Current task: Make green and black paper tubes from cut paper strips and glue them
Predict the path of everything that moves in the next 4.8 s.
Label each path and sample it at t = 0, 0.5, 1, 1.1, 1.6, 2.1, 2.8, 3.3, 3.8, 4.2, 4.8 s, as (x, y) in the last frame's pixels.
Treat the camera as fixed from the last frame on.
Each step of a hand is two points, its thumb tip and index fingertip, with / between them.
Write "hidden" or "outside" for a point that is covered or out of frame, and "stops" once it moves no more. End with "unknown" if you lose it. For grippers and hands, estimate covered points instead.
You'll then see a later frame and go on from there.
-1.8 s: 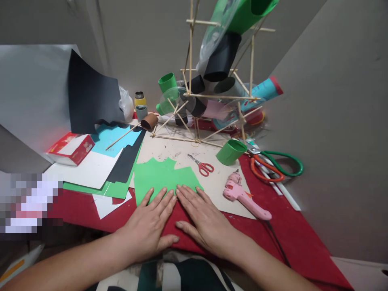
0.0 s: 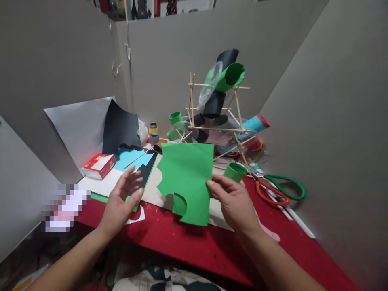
green paper sheet with cutouts: (189, 182) (180, 184) (183, 182) (182, 182) (184, 181) (187, 181) (177, 191) (175, 190) (181, 175) (192, 180) (186, 201)
left hand: (143, 189)/(136, 169) (172, 179)/(173, 179) (181, 189)/(181, 188) (180, 188)/(180, 188) (180, 186)/(180, 188) (167, 167)/(167, 165) (167, 174)/(171, 168) (164, 172)/(167, 166) (153, 164)/(151, 161) (149, 161)/(145, 155) (171, 178)/(170, 161)
right hand: (204, 183)/(201, 179) (195, 180)/(191, 184) (197, 176)/(193, 185) (198, 176)/(191, 184) (201, 178)/(195, 187) (205, 176)/(200, 187) (197, 176)/(177, 175) (201, 175)/(178, 179) (206, 176)/(201, 172) (207, 176)/(200, 174) (196, 199)/(190, 202)

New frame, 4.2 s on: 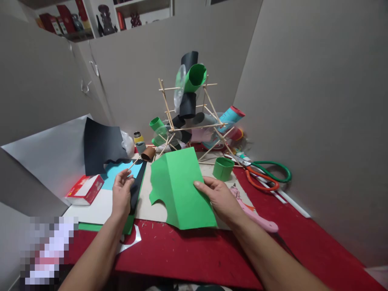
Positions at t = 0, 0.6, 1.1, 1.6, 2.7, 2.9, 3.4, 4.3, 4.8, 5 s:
green paper sheet with cutouts: (181, 188) (176, 216) (178, 178) (187, 169) (188, 153) (188, 157) (183, 162) (165, 166) (165, 178) (153, 186)
short green paper tube: (223, 168) (223, 168) (223, 168) (223, 168) (210, 172) (207, 177) (202, 180) (220, 168) (214, 176) (210, 177)
left hand: (135, 178)/(130, 171) (153, 196)/(150, 176) (143, 171)/(142, 174) (173, 158)/(171, 162) (172, 150)/(170, 155) (170, 157)/(170, 161) (165, 168)/(168, 166) (129, 160)/(129, 164) (134, 197)/(135, 194) (138, 213)/(139, 210)
right hand: (192, 183)/(187, 181) (184, 212)/(180, 215) (226, 167)/(220, 166) (236, 169)/(228, 163) (229, 164)/(222, 170) (226, 170)/(223, 177) (216, 173)/(215, 179) (226, 168)/(228, 174) (221, 178)/(213, 166) (218, 185)/(214, 185)

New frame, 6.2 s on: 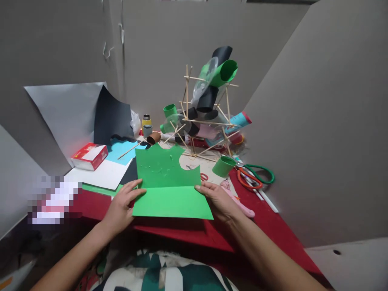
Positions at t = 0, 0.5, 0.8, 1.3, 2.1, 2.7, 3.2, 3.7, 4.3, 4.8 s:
green paper sheet with cutouts: (168, 186) (169, 185) (168, 184) (168, 185) (177, 191) (173, 183) (178, 180) stops
small red-handled scissors: (203, 176) (203, 176) (197, 171) (236, 176) (248, 194) stops
left hand: (141, 200)/(146, 192) (134, 195)/(151, 189) (134, 195)/(152, 187) (138, 194)/(153, 186) (148, 194)/(161, 184) (150, 189)/(159, 188) (158, 183)/(159, 187) (161, 180)/(154, 182) (160, 179)/(159, 181) (159, 180)/(162, 168)
right hand: (194, 187)/(195, 188) (199, 180)/(198, 180) (201, 174)/(201, 176) (239, 178)/(234, 175) (208, 207)/(195, 195) (195, 199)/(187, 194) (194, 194)/(197, 202) (196, 193)/(199, 201) (196, 192)/(201, 199) (197, 193)/(201, 180)

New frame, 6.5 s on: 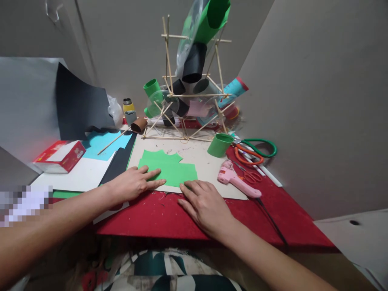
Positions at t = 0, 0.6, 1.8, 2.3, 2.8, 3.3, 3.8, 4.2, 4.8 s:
green paper sheet with cutouts: (167, 170) (168, 171) (172, 165) (161, 167) (179, 205) (183, 216) (178, 237) (178, 243) (181, 238)
left hand: (147, 184)/(166, 182) (133, 180)/(142, 173) (152, 166)/(139, 175) (150, 161)/(150, 146) (149, 161)/(147, 140) (159, 172)/(148, 180) (160, 181)/(152, 190) (166, 182)/(163, 187) (167, 185)/(163, 192)
right hand: (179, 199)/(178, 187) (187, 206)/(192, 188) (185, 191)/(180, 174) (175, 170)/(181, 180) (175, 178)/(199, 185) (168, 180)/(160, 171) (167, 186)/(168, 198) (167, 189)/(174, 204) (167, 197)/(190, 205)

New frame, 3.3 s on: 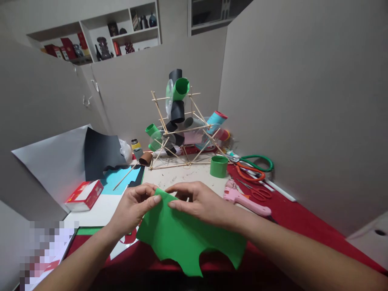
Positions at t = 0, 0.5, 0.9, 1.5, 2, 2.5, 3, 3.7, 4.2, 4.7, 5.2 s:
green paper sheet with cutouts: (185, 234) (184, 255) (184, 260) (186, 255) (168, 236) (157, 228) (161, 220) (166, 230) (180, 231) (193, 197) (171, 203)
left hand: (162, 197)/(155, 205) (164, 205)/(160, 214) (168, 206)/(168, 211) (170, 208)/(168, 215) (154, 195)/(150, 205) (143, 186)/(137, 192) (142, 183)/(138, 190) (185, 208)/(181, 218) (160, 203)/(160, 212) (131, 185)/(130, 194) (150, 205)/(154, 211)
right hand: (170, 203)/(164, 198) (170, 209)/(173, 220) (170, 211)/(179, 225) (171, 218)/(191, 225) (185, 223)/(208, 227) (199, 217)/(209, 232) (200, 211)/(210, 230) (191, 216)/(208, 227) (206, 214)/(222, 229) (227, 195)/(231, 206) (217, 199)/(206, 194)

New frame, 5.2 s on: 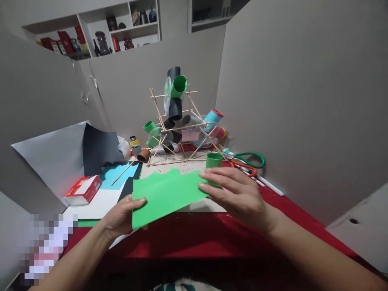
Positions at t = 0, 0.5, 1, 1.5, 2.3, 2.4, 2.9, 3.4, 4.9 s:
green paper sheet with cutouts: (166, 195) (167, 176) (175, 180) (165, 174) (163, 188) (165, 190) (174, 200) (176, 229) (186, 227)
left hand: (147, 197)/(150, 202) (159, 195)/(161, 200) (147, 186)/(152, 178) (157, 193)/(157, 185) (157, 191)/(158, 186) (159, 192)/(160, 187) (140, 177)/(136, 168) (175, 202)/(157, 208) (150, 191)/(143, 201)
right hand: (209, 190)/(199, 186) (181, 184)/(177, 196) (182, 181)/(186, 194) (180, 190)/(184, 204) (184, 191)/(189, 210) (184, 189)/(187, 207) (186, 192)/(204, 204) (180, 214)/(204, 220) (203, 202)/(217, 215)

